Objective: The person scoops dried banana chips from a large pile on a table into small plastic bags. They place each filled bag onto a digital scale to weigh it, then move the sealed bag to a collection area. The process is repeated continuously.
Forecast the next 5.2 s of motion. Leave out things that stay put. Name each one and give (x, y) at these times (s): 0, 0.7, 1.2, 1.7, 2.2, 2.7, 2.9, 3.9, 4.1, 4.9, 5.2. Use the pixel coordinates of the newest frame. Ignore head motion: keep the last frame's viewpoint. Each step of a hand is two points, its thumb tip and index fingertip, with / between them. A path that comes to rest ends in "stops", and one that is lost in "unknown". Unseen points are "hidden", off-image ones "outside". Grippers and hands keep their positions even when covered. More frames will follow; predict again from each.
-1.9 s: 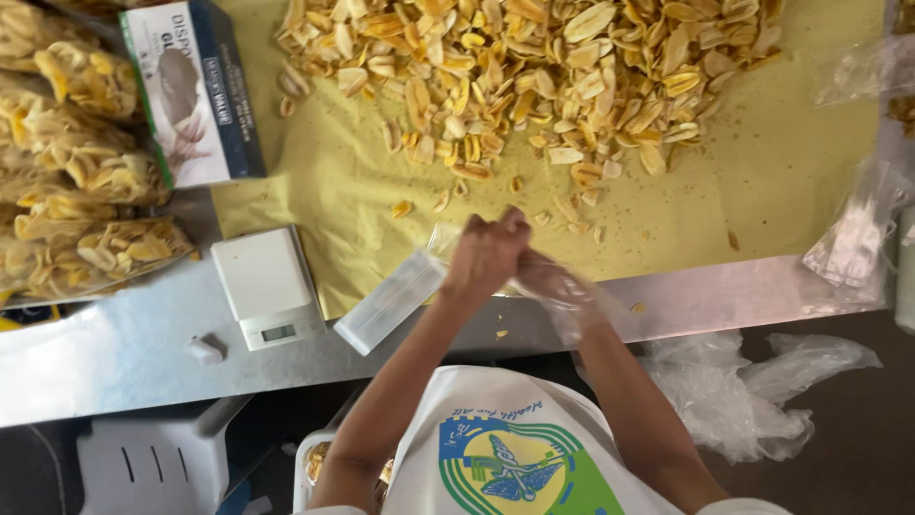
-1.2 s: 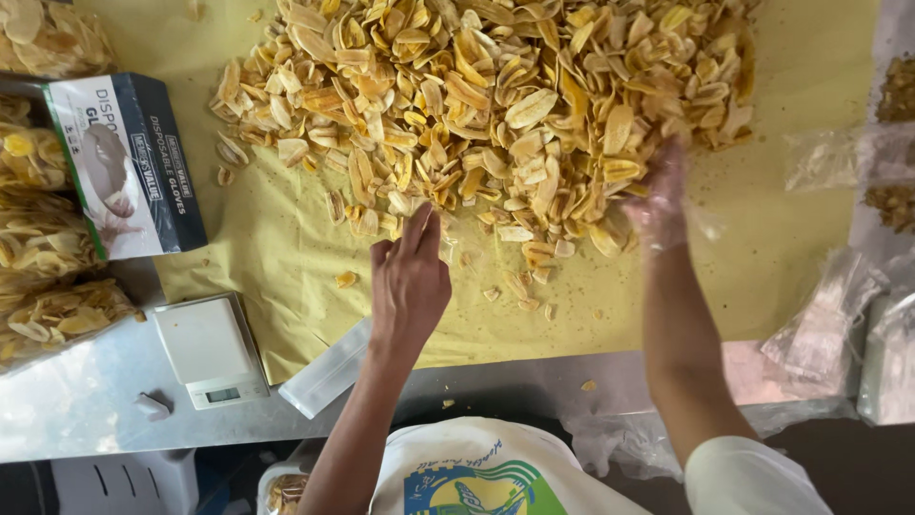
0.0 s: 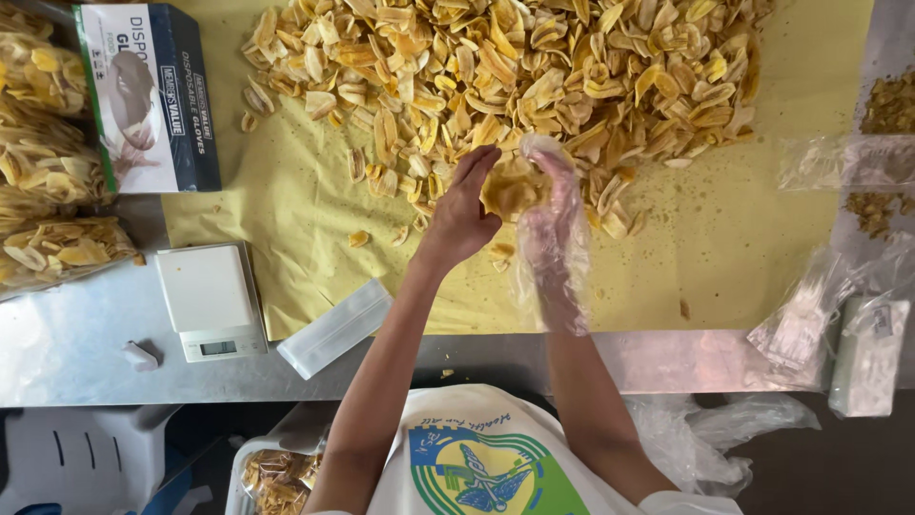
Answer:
small clear plastic bag: (510, 193) (488, 233) (491, 220) (520, 215) (479, 239) (473, 253) (472, 233) (486, 234) (470, 235) (275, 274) (291, 262)
left hand: (490, 216)/(499, 149) (455, 241)/(473, 190) (466, 236)/(466, 177) (493, 238)/(483, 174) (436, 260)/(445, 205) (444, 292)/(456, 236) (452, 265)/(457, 211) (441, 285)/(441, 229) (439, 290)/(440, 237) (202, 346)/(172, 299) (205, 338)/(184, 304)
right hand: (546, 213)/(546, 165) (582, 187)/(520, 197) (609, 148)/(571, 141) (572, 211)/(571, 163) (579, 269)/(538, 277) (591, 111)/(555, 117) (582, 131)/(579, 132) (645, 219)/(650, 205) (637, 227)/(638, 215) (492, 216)/(494, 205) (488, 181)/(510, 161)

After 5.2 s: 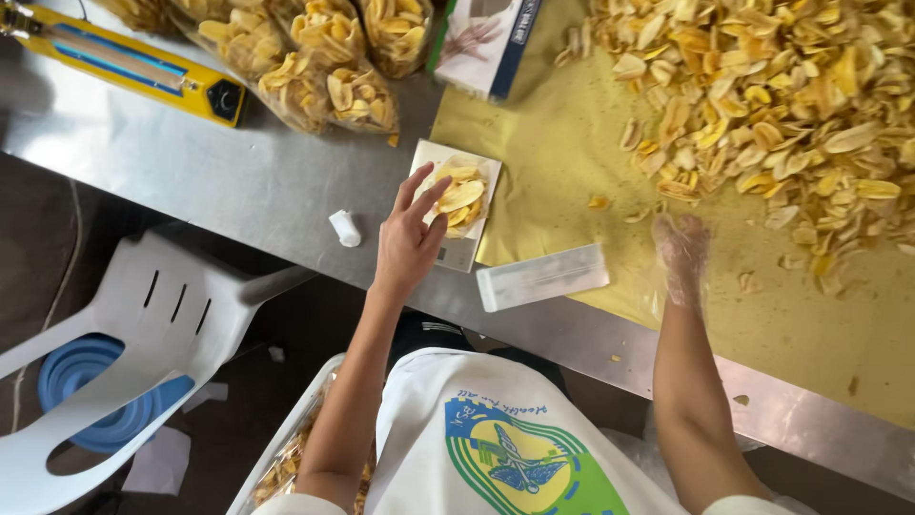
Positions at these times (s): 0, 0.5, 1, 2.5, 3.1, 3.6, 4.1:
left hand: (437, 219)/(445, 181) (367, 230)/(369, 200) (360, 225)/(361, 198) (382, 226)/(357, 184) (374, 222)/(351, 185) (380, 216)/(362, 183) (396, 202)/(383, 168)
right hand: (652, 217)/(676, 211) (598, 209)/(601, 195) (643, 154)/(662, 140) (637, 169)/(642, 161) (458, 199)/(455, 184) (452, 194)/(455, 188) (595, 174)/(586, 167)

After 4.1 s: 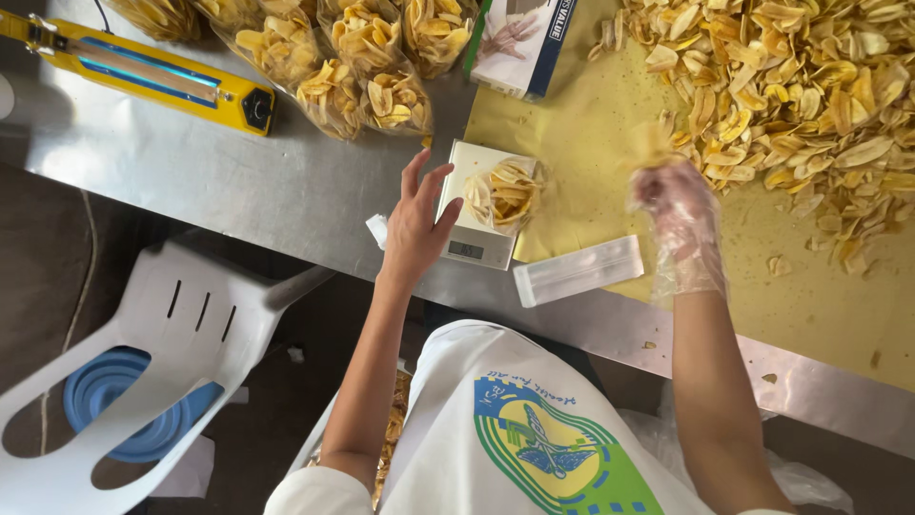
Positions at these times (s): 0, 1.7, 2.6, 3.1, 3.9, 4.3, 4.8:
right hand: (656, 169)/(642, 162) (532, 234)/(535, 232) (612, 335)/(611, 326) (644, 358)/(647, 350) (605, 288)/(604, 270) (644, 264)/(633, 259) (645, 287)/(635, 283)

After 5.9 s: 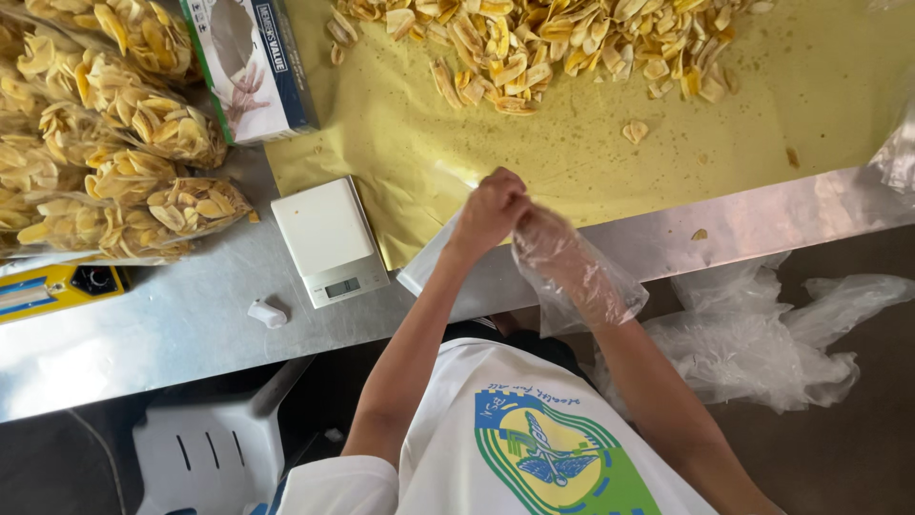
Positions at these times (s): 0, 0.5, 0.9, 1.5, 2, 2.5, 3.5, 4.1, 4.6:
small clear plastic bag: (472, 189) (600, 154) (580, 149) (478, 110) (553, 41) (566, 46) (611, 56) (611, 49) (628, 49)
left hand: (526, 199)/(524, 204) (551, 239)/(550, 227) (564, 233)/(577, 219) (439, 137)/(443, 109) (525, 93)/(527, 37) (569, 83)/(565, 18) (584, 86)/(593, 26) (597, 92)/(598, 28) (604, 86)/(602, 17)
right hand: (521, 240)/(521, 228) (602, 136)/(598, 127) (575, 108)/(562, 108) (557, 97)/(489, 105) (690, 34)/outside (747, 40)/(715, 12) (773, 106)/(722, 115) (767, 3)/outside (703, 17)/outside

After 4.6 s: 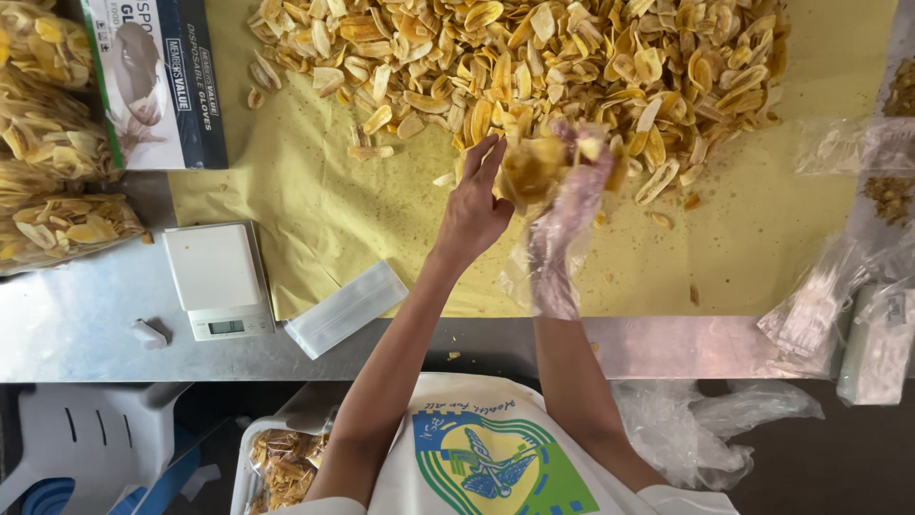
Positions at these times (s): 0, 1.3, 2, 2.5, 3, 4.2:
small clear plastic bag: (523, 175) (456, 194) (464, 214) (379, 249) (247, 253) (222, 259)
left hand: (497, 204)/(501, 139) (434, 225)/(437, 171) (437, 255)/(438, 200) (341, 274)/(349, 232) (210, 302)/(184, 254) (173, 344)/(141, 318)
right hand: (576, 183)/(591, 126) (600, 80)/(596, 80) (625, 188)/(623, 172) (566, 254)/(571, 242) (533, 243)/(542, 227) (565, 137)/(595, 99)

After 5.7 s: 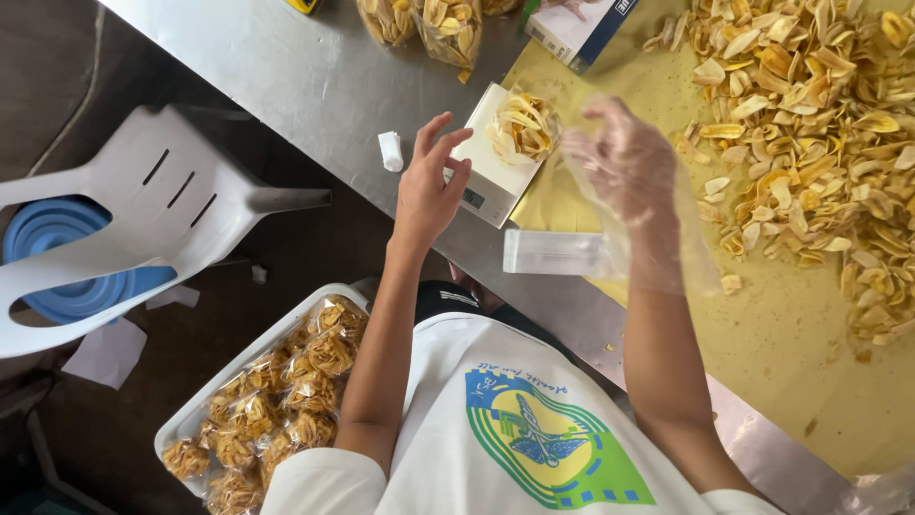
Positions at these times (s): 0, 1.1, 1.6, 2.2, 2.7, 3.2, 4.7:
right hand: (577, 134)/(587, 120) (570, 169)/(571, 149) (537, 174)/(546, 159) (531, 179)/(545, 164) (561, 336)/(572, 325) (610, 423)/(620, 411) (651, 277)/(665, 257)

